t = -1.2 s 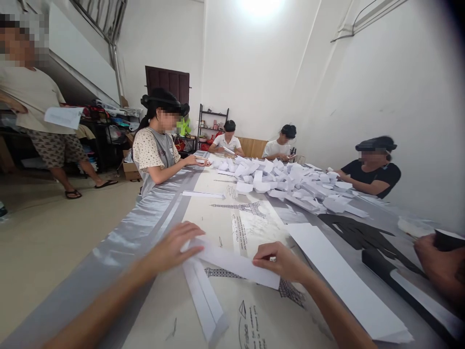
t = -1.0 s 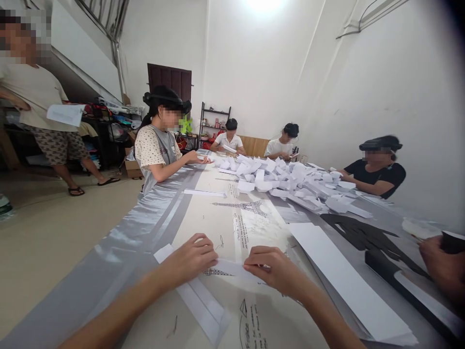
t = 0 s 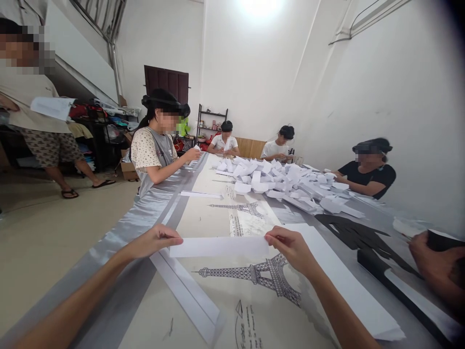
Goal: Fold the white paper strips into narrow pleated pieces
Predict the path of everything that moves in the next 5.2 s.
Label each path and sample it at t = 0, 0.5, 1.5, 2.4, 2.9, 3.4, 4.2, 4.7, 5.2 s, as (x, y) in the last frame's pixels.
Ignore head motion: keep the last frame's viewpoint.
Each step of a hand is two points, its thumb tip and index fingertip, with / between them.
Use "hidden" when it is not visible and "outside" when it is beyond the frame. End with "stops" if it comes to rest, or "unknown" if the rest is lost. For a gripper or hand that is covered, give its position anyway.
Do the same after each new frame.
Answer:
white paper strip: (221, 246) (229, 226) (251, 279) (238, 288) (237, 287) (240, 285) (242, 279) stops
folded white paper strip with curled end: (185, 289) (185, 289) (193, 289) (201, 291) (199, 296) stops
left hand: (183, 241)/(178, 252) (197, 235)/(188, 250) (179, 266)/(183, 270) (218, 276)/(220, 258) stops
right hand: (266, 235)/(267, 245) (271, 223)/(264, 218) (246, 248)/(246, 230) (231, 269)/(225, 269) (230, 275)/(227, 260) (236, 276)/(233, 274) (238, 277)/(235, 266) (238, 271)/(237, 277) (241, 272)/(238, 266)

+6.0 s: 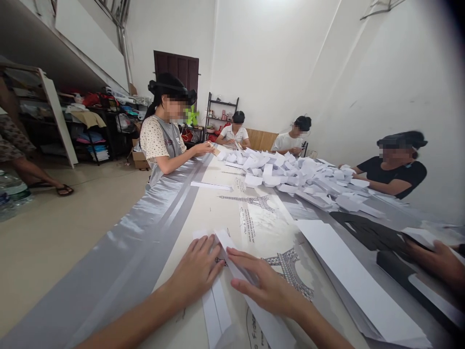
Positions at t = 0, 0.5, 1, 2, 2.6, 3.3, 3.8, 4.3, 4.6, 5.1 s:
left hand: (224, 262)/(223, 248) (223, 258)/(221, 238) (225, 264)/(225, 247) (221, 265)/(222, 247) (221, 266)/(221, 245) (228, 260)/(223, 242) (228, 261)/(222, 240) (228, 263)/(223, 242) (227, 263)/(223, 242) (228, 276)/(228, 247)
right hand: (234, 279)/(226, 255) (233, 290)/(225, 260) (236, 286)/(223, 259) (237, 291)/(220, 257) (235, 291)/(221, 257) (244, 306)/(227, 274) outside/(257, 325) unknown

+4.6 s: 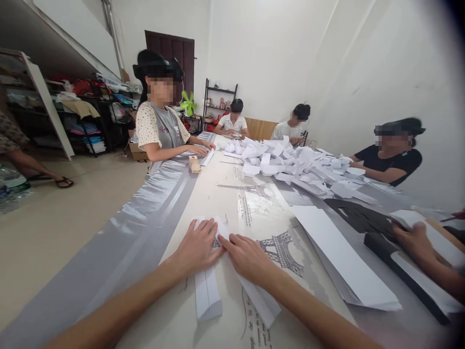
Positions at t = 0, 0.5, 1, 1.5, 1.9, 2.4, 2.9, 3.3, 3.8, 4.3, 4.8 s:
white paper strip: (241, 266) (239, 263) (239, 261) (242, 242) (233, 249) (233, 258) (236, 252) (235, 257) (234, 259) (227, 254) (226, 253)
left hand: (224, 244)/(220, 226) (224, 255)/(224, 230) (223, 255)/(227, 235) (221, 243)/(215, 229) (217, 228)/(216, 222) (232, 244)/(229, 252) (226, 242)/(220, 255) (219, 247)/(218, 243) (218, 246)/(219, 245) (209, 236)/(210, 240) (201, 242)/(213, 234)
right hand: (234, 249)/(220, 240) (237, 256)/(223, 245) (235, 252)/(231, 247) (241, 247)/(244, 240) (258, 236)/(255, 236) (246, 233)/(241, 241) (231, 241)/(228, 242) (236, 248)/(225, 234) (225, 247)/(218, 233) (222, 260)/(214, 238) (230, 256)/(216, 236)

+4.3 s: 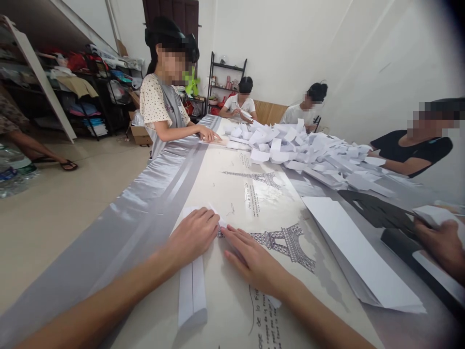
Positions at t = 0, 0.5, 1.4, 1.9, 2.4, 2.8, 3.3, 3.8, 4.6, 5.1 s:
white paper strip: (234, 246) (232, 245) (232, 245) (236, 249) (240, 253) (244, 258) (237, 255) (237, 253) (223, 244) (231, 255)
left hand: (214, 227)/(215, 230) (205, 233)/(218, 224) (207, 229)/(217, 223) (212, 229)/(218, 226) (226, 228)/(216, 227) (224, 230)/(217, 218) (221, 230)/(216, 215) (221, 218)/(215, 218) (192, 194)/(194, 196) (211, 223)/(213, 215)
right hand: (229, 253)/(219, 229) (237, 249)/(221, 227) (239, 251)/(218, 232) (228, 270)/(223, 237) (253, 330)/(251, 279) (277, 330)/(256, 294) (235, 244)/(227, 234) (265, 287)/(255, 276) (263, 280)/(265, 284) (248, 278)/(240, 254)

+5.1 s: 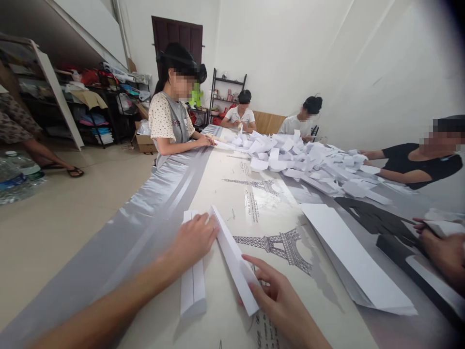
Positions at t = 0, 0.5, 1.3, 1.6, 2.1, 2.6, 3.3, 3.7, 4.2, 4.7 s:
white paper strip: (232, 256) (227, 260) (220, 254) (219, 257) (221, 255) (219, 257) (219, 256) (219, 256) (219, 243) (218, 243)
left hand: (215, 226)/(216, 219) (220, 240)/(218, 236) (221, 237)/(223, 225) (222, 240)/(222, 227) (224, 243)/(223, 227) (223, 243)/(221, 229) (223, 243)/(220, 229) (223, 244)/(220, 230) (223, 244)/(221, 228) (220, 252)/(224, 221)
right hand: (248, 275)/(241, 255) (258, 301)/(236, 296) (228, 300)/(221, 307) (225, 304)/(227, 312) (225, 298)/(220, 307) (218, 302)/(214, 309) (221, 299)/(220, 310) (216, 290)/(215, 303) (212, 301)/(218, 276) (214, 302)/(228, 272)

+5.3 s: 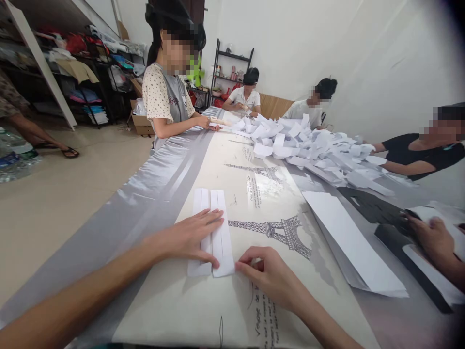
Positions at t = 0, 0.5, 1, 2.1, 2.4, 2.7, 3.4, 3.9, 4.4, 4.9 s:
white paper strip: (221, 231) (220, 232) (221, 232) (221, 232) (223, 233) (221, 233) (222, 232) (224, 232) (221, 230) (206, 182)
left hand: (218, 262)/(227, 222) (221, 264)/(225, 222) (224, 266)/(226, 221) (225, 266)/(227, 222) (226, 271)/(226, 222) (227, 273)/(228, 222) (229, 274)/(230, 221) (229, 274)/(229, 222) (229, 262)/(228, 221) (212, 217)/(215, 212)
right hand: (239, 264)/(240, 274) (236, 267)/(237, 276) (241, 266)/(243, 276) (242, 292)/(225, 267) (221, 307)/(224, 266) (222, 315)/(228, 270) (244, 303)/(230, 267) (249, 300)/(231, 278) (247, 300)/(229, 272) (237, 182)/(237, 176)

